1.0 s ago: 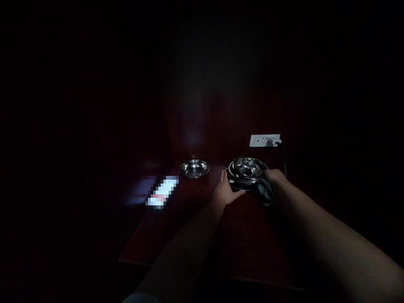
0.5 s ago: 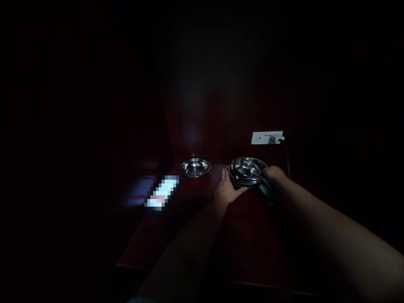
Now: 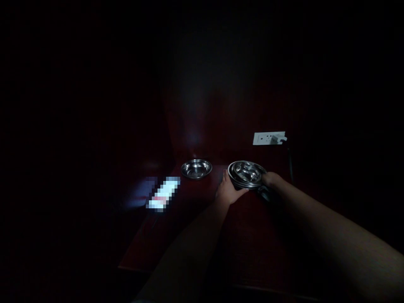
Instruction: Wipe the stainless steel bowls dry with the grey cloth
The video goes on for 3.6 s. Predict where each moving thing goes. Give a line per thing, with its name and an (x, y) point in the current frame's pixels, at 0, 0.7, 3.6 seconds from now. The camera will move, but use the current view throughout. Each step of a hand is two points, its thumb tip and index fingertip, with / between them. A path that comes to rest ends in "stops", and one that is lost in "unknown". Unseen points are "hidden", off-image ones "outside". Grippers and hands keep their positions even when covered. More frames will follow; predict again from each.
grey cloth: (266, 193) (267, 192) (240, 204)
left hand: (249, 191)/(226, 169) (251, 188)/(233, 167) (204, 183)/(200, 176)
right hand: (257, 178)/(258, 182) (260, 168)/(268, 177) (242, 194)/(241, 187)

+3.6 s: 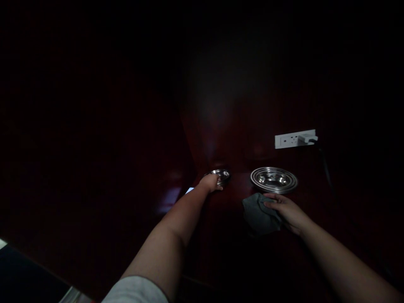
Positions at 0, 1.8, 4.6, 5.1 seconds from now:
grey cloth: (261, 214) (280, 190) (249, 187) (252, 191)
stainless steel bowl: (220, 177) (230, 165) hidden (241, 185)
left hand: (223, 191)/(220, 184) (228, 166)/(229, 167) unknown
right hand: (262, 203)/(262, 196) (289, 184)/(281, 181) (250, 207)/(244, 189) (250, 212)/(249, 190)

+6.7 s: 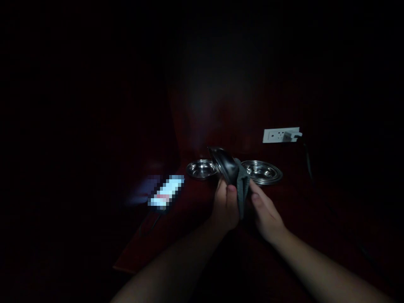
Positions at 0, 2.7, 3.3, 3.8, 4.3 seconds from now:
grey cloth: (243, 187) hidden (263, 179) (260, 175) (273, 167)
stainless steel bowl: (225, 167) (245, 175) (237, 172) (250, 187) (259, 188)
left hand: (235, 185)/(238, 173) (258, 206)/(266, 188) (261, 206)/(263, 180) (246, 204)/(258, 207) (249, 212)/(264, 214)

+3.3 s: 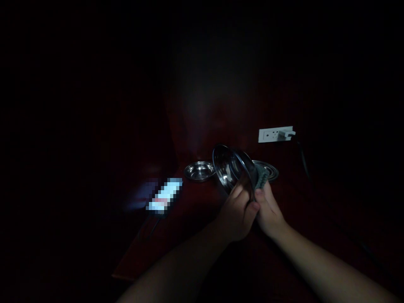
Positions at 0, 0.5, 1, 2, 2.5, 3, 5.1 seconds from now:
grey cloth: (261, 178) (257, 174) (269, 166) (272, 181) (268, 189) (269, 187) (272, 182)
stainless steel bowl: (235, 173) (247, 187) (257, 187) (253, 175) (252, 170) (249, 169) (246, 174)
left hand: (260, 204)/(261, 179) (245, 203)/(257, 206) (248, 211)/(263, 213) (251, 204)/(261, 202) (252, 200)/(263, 190) (255, 199)/(263, 187) (267, 214)/(266, 194)
right hand: (257, 188)/(251, 170) (259, 195)/(255, 167) (272, 172)/(262, 173) (259, 175)/(256, 184) (261, 174)/(256, 181) (261, 173)/(256, 180) (264, 173)/(258, 177)

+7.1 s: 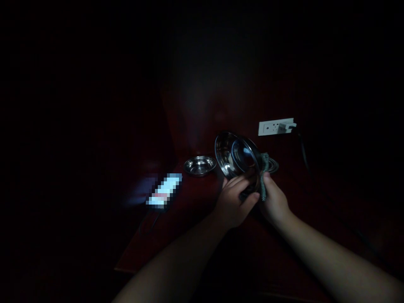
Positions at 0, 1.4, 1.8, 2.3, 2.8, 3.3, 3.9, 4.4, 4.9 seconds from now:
grey cloth: (264, 173) (264, 171) (271, 165) (280, 162) (275, 157) (269, 160) (245, 162) (244, 172) (245, 171)
stainless steel bowl: (239, 161) (250, 175) (256, 179) (259, 177) (260, 178) (254, 173) (222, 158) (229, 159) (230, 164)
left hand: (259, 195)/(262, 179) (254, 197)/(252, 206) (255, 199)/(258, 207) (260, 202)/(255, 211) (261, 203)/(256, 211) (257, 199)/(252, 207) (236, 180)/(238, 161) (246, 184)/(249, 170) (246, 185)/(252, 167)
right hand: (264, 172)/(253, 171) (266, 194)/(263, 160) (277, 185)/(267, 155) (287, 172)/(274, 157) (285, 165)/(266, 165) (265, 162)/(247, 164) (242, 175)/(238, 154) (264, 187)/(243, 162) (252, 184)/(244, 164)

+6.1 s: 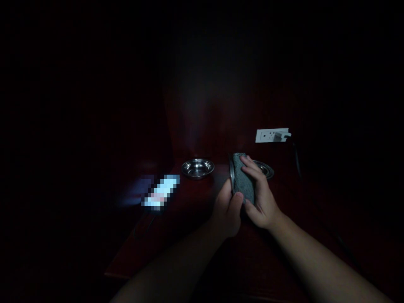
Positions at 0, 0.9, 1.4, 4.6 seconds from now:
grey cloth: (242, 179) (249, 186) (249, 186) (277, 177)
stainless steel bowl: (236, 177) (238, 178) (238, 179) (253, 185)
left hand: (242, 192)/(246, 179) (246, 196)/(247, 201) (245, 205)/(244, 203) (257, 213)/(247, 217)
right hand: (242, 199)/(242, 168) (243, 198)/(247, 164) (252, 195)/(247, 163) (268, 169)/(266, 170)

